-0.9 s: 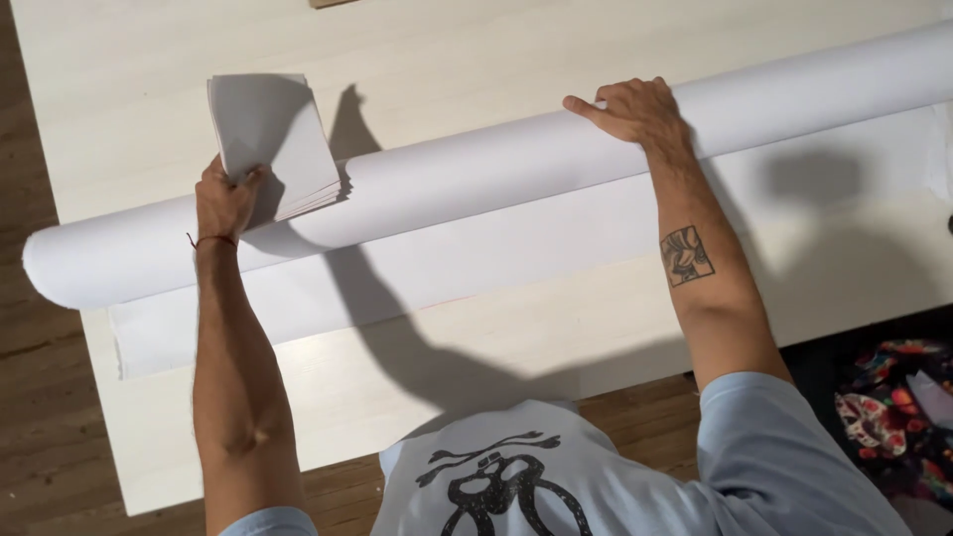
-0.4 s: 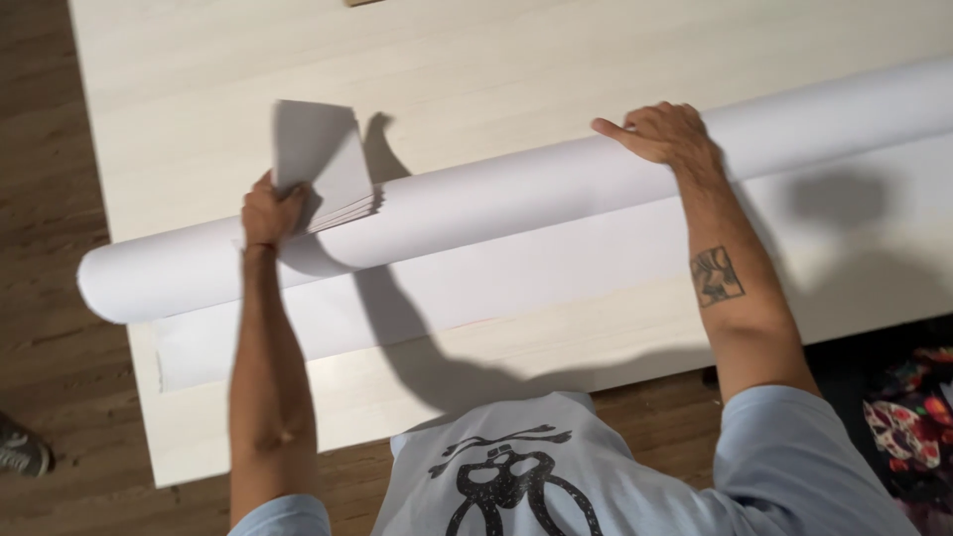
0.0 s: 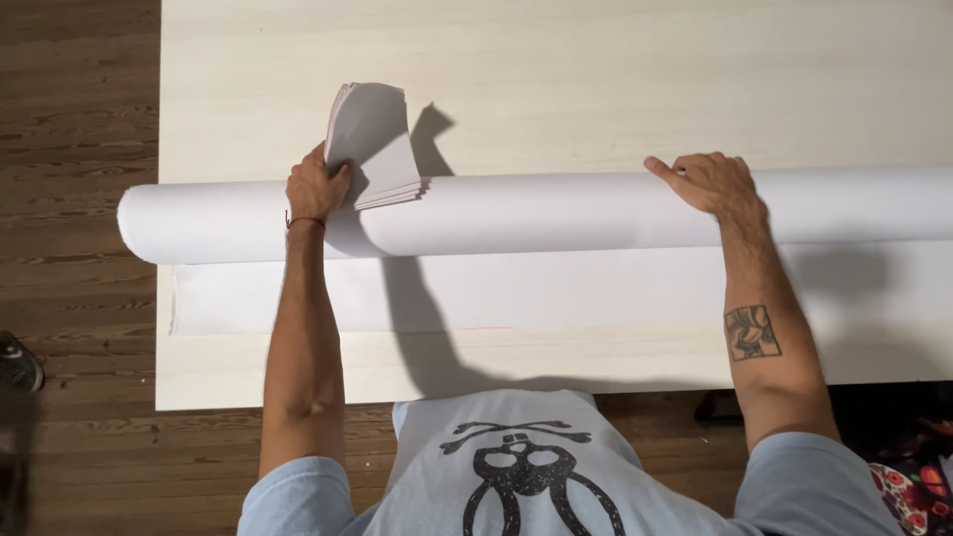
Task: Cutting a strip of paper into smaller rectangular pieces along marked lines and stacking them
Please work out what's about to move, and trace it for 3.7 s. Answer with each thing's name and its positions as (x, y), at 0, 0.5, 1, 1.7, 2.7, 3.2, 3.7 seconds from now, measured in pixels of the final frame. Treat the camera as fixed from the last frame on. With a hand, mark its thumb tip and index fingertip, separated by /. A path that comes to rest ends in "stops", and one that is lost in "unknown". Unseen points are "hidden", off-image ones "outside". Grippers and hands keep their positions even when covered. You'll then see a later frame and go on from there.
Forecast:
stack of white rectangular sheets: (374, 146) (371, 144) (218, 215) (371, 299) (453, 307) (446, 306) (444, 306)
large white paper roll: (536, 213) (522, 214) (494, 179) (452, 64) (473, 4) (479, 4) (486, 5)
left hand: (349, 164)/(337, 149) (345, 166)/(327, 148) (245, 241)/(226, 232) (366, 320)/(365, 317) (434, 322)/(435, 319) stops
right hand: (644, 159)/(668, 180) (626, 183)/(642, 154) (537, 141)/(559, 126) (490, 95)/(508, 37) (483, 1)/outside unknown

